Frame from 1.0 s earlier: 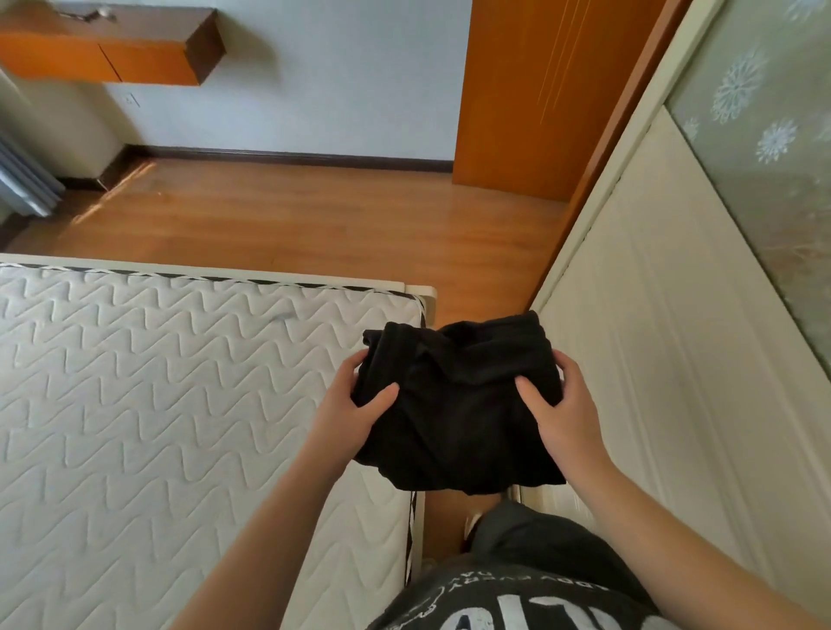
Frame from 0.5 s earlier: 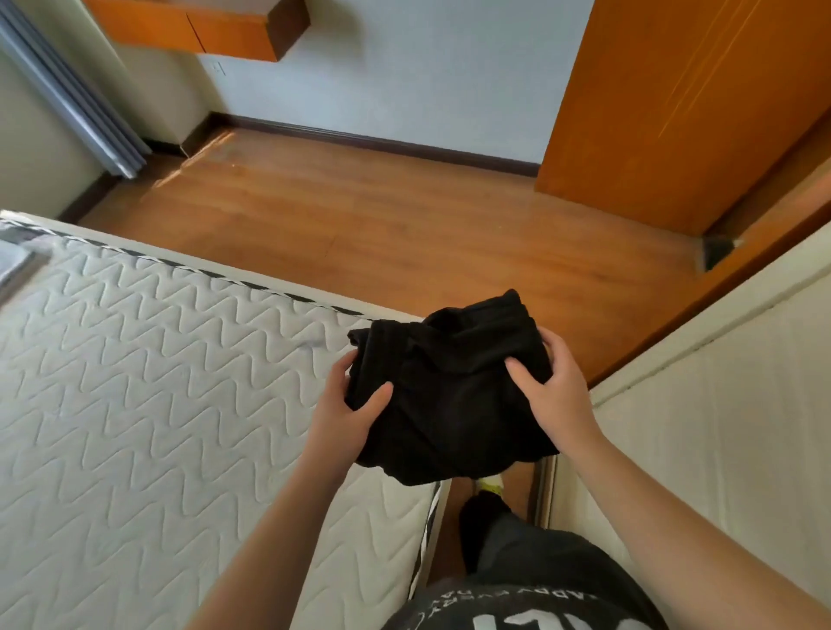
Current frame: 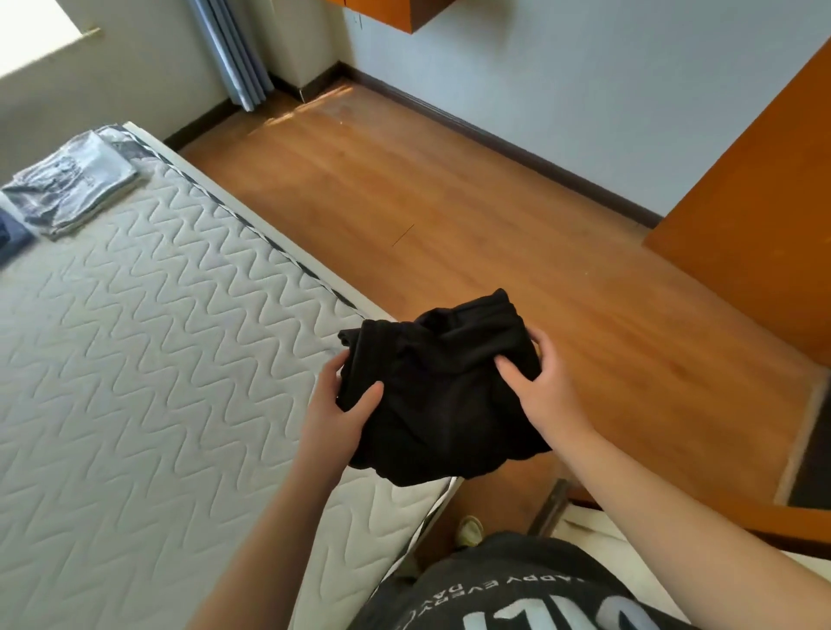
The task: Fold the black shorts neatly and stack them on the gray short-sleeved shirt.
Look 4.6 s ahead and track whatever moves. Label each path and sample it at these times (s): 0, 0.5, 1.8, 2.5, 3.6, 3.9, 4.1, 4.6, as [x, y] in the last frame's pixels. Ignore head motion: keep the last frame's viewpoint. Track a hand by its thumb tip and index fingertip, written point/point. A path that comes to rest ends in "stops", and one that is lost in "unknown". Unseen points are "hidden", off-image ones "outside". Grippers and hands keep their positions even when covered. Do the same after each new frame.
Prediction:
folded black shorts: [441, 390] [458, 329] [630, 127] [468, 65] outside outside outside outside
left hand: [382, 377]/[356, 349] [393, 318]/[373, 293] [585, 124]/[560, 107] [424, 75]/[400, 62] outside outside outside outside
right hand: [494, 353]/[515, 323] [517, 302]/[542, 280] [668, 105]/[681, 93] [496, 25]/[503, 20] outside outside outside outside

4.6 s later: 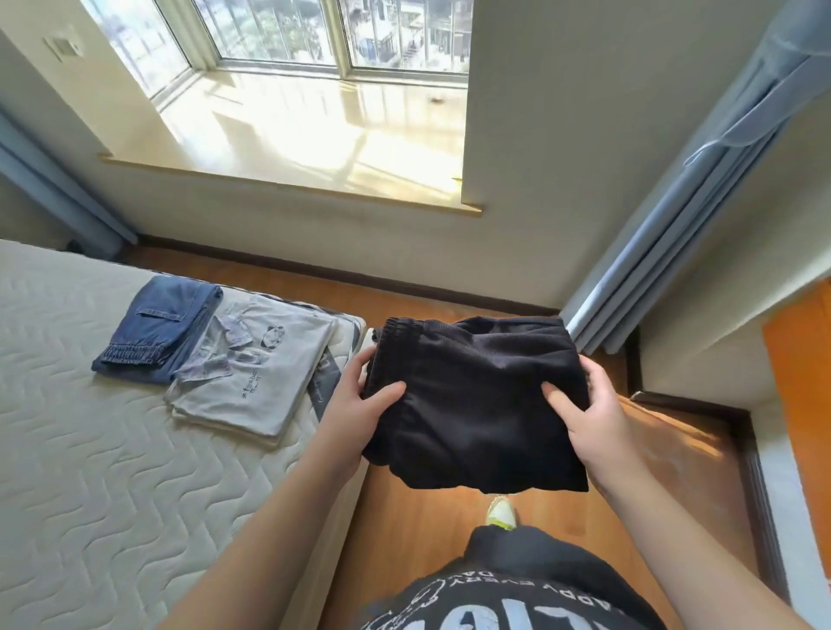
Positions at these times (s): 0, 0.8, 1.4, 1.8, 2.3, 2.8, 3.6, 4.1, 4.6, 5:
folded black shorts: [474, 404] [361, 232] [320, 166] [288, 146] [202, 174] [149, 208] [148, 304] [159, 315] stops
left hand: [407, 382]/[385, 344] [304, 234]/[283, 218] [278, 174]/[252, 171] [253, 157]/[224, 156] [171, 195]/[138, 194] [124, 234]/[88, 232] [119, 329]/[93, 333] [121, 334]/[105, 346] [115, 329]/[103, 341] [106, 337]/[103, 347]
right hand: [543, 381]/[566, 355] [391, 188]/[397, 175] [336, 127]/[337, 121] [300, 116]/[297, 107] [211, 147]/[203, 132] [149, 176]/[147, 175] [154, 277]/[159, 275] [140, 290]/[147, 287] [146, 287]/[153, 289] [150, 290]/[162, 284]

